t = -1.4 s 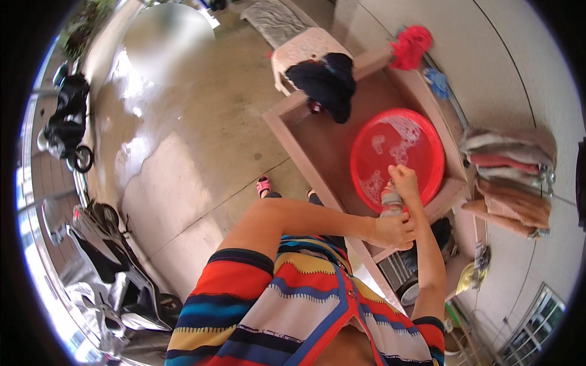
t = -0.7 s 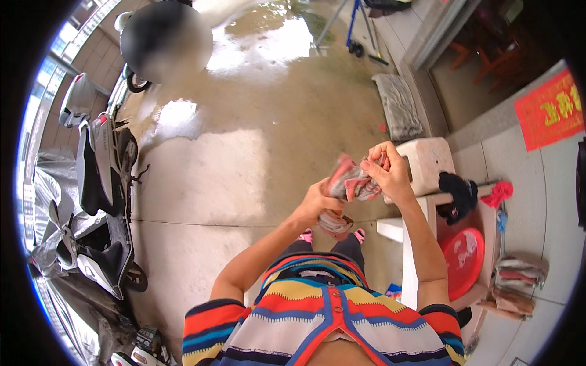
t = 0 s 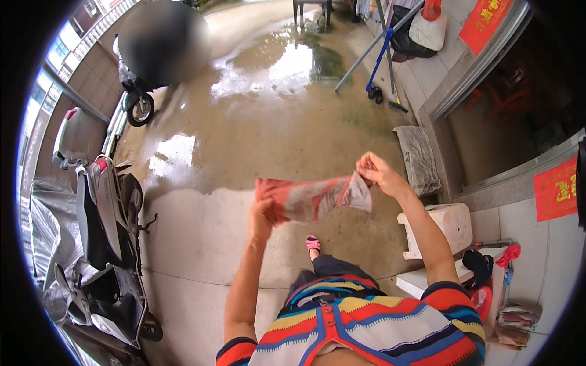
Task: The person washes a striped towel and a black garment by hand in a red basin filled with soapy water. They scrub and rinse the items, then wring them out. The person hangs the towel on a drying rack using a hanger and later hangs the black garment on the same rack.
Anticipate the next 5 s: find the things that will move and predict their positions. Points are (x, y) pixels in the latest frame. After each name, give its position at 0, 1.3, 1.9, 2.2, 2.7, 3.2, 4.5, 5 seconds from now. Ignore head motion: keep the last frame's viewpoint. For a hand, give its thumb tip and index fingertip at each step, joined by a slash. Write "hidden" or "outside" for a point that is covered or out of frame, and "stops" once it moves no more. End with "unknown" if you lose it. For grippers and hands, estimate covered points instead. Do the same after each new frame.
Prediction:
orange and grey striped towel: (309, 199) (247, 42) (268, 14) (278, 6) outside outside outside outside
left hand: (265, 203)/(276, 194) (226, 42)/(228, 44) (272, 17)/(274, 11) (280, 5)/(280, 5) outside outside outside outside
right hand: (363, 167)/(366, 164) (279, 35)/(279, 33) (266, 8)/(266, 8) outside outside outside outside outside

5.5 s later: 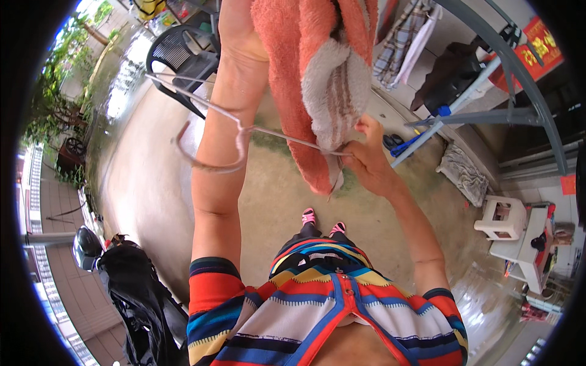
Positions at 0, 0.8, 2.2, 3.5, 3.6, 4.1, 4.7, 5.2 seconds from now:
orange and grey striped towel: (319, 78) (374, 193) (412, 112) (426, 132) stops
pale pink wire hanger: (247, 119) (357, 105) (452, 69) hidden hidden hidden hidden hidden
left hand: outside (375, 171)/(376, 172) (412, 49)/(407, 31) (447, 233)/(445, 230) (460, 247)/(457, 244) (488, 282)/(486, 279) (521, 270)/(521, 267) (535, 243)/(540, 237)
right hand: (342, 158)/(343, 157) (404, 169)/(398, 180) (458, 159)/(448, 167) (467, 311)/(466, 308) (462, 317)/(460, 314) (435, 347)/(435, 346) (509, 310)/(508, 309) (531, 279)/(530, 278)

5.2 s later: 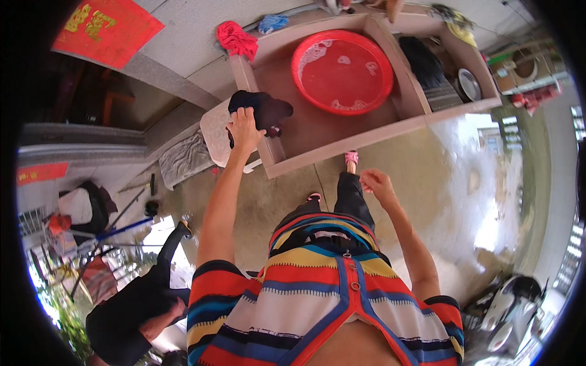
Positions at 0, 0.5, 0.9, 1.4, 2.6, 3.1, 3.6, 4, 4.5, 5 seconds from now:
black and maroon garment: (260, 117) (272, 138) (345, 56) (363, 58) (345, 98) (336, 77) (321, 79) (343, 88) (342, 80) (342, 90)
left hand: (262, 131)/(252, 112) (275, 145)/(277, 132) (352, 56)/(330, 49) (382, 74)/(355, 61) (341, 92)/(334, 79) (319, 65)/(314, 61) (268, 67)/(268, 78) (325, 84)/(309, 76) (310, 62)/(322, 64) (318, 72)/(313, 82)
right hand: (362, 175)/(360, 174) (313, 115)/(316, 134) (353, 44)/(334, 50) (364, 39)/(359, 35) (341, 78)/(340, 70) (329, 66)/(324, 62) (364, 76)/(361, 70) (336, 76)/(332, 58) (332, 76)/(330, 65) (336, 61)/(341, 59)

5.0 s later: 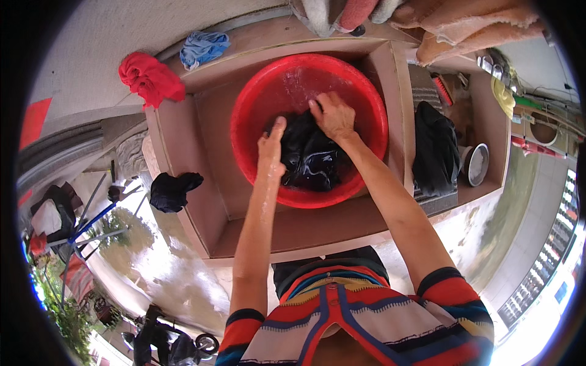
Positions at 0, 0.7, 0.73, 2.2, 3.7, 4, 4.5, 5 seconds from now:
black and maroon garment: (309, 151) (308, 141) (308, 141) (314, 159) (307, 154) (308, 148) (324, 151) (312, 154)
left hand: (279, 121)/(273, 125) (286, 111)/(305, 107) (287, 115)/(307, 109) (313, 179)/(302, 167) (291, 130)/(278, 114) (284, 116)/(279, 110) (282, 119)/(294, 116) (288, 134)/(279, 117)
right hand: (311, 104)/(321, 99) (266, 167)/(277, 136) (260, 177)/(273, 144) (328, 166)/(331, 149) (318, 125)/(332, 98) (313, 119)/(320, 103) (293, 118)/(300, 122) (318, 129)/(319, 106)

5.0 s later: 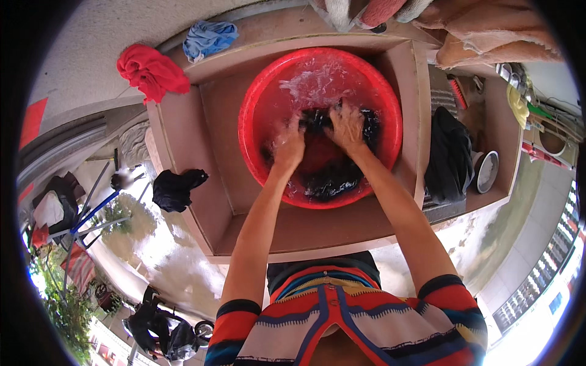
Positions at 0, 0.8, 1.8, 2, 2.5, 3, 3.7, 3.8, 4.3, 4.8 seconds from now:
black and maroon garment: (322, 151) (359, 331) (317, 136) (328, 151) hidden (318, 145) (384, 139) (347, 150) (318, 142) (314, 137)
left hand: (298, 129)/(289, 111) (192, 328)/(138, 266) (298, 158)/(299, 144) (287, 160)/(279, 143) unknown

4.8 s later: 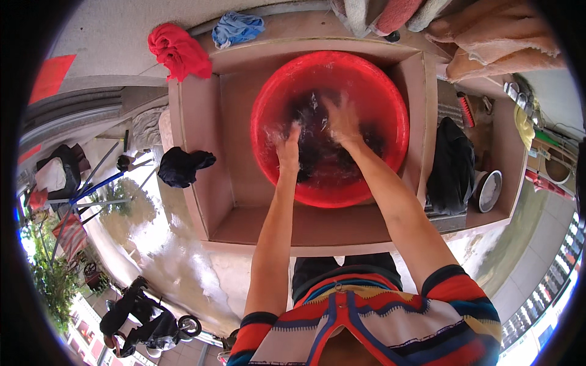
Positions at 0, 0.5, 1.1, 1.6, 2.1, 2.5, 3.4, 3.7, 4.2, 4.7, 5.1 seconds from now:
black and maroon garment: (322, 139) (322, 142) (324, 145) (325, 147) (331, 148) (337, 142) (357, 157) (357, 159) (351, 170) (359, 169) (346, 160)
left hand: (290, 128)/(286, 119) (283, 119)/(299, 115) (308, 145)/(304, 127) (283, 128)/(305, 122) (315, 159)/(305, 143) (311, 141)/(320, 148) (329, 128)/(345, 131) (341, 137)/(356, 130) (349, 151)/(371, 140) (367, 183)/(376, 184) (373, 173)/(350, 155)
right hand: (327, 121)/(324, 98) (276, 179)/(286, 143) (339, 119)/(340, 102) (285, 205)/(278, 166) (343, 128)/(329, 108) (346, 117)/(330, 115) (389, 196)/(402, 162) (368, 177)/(388, 134) (378, 199)/(353, 184) (370, 110)/(360, 97) (342, 125)/(341, 94)

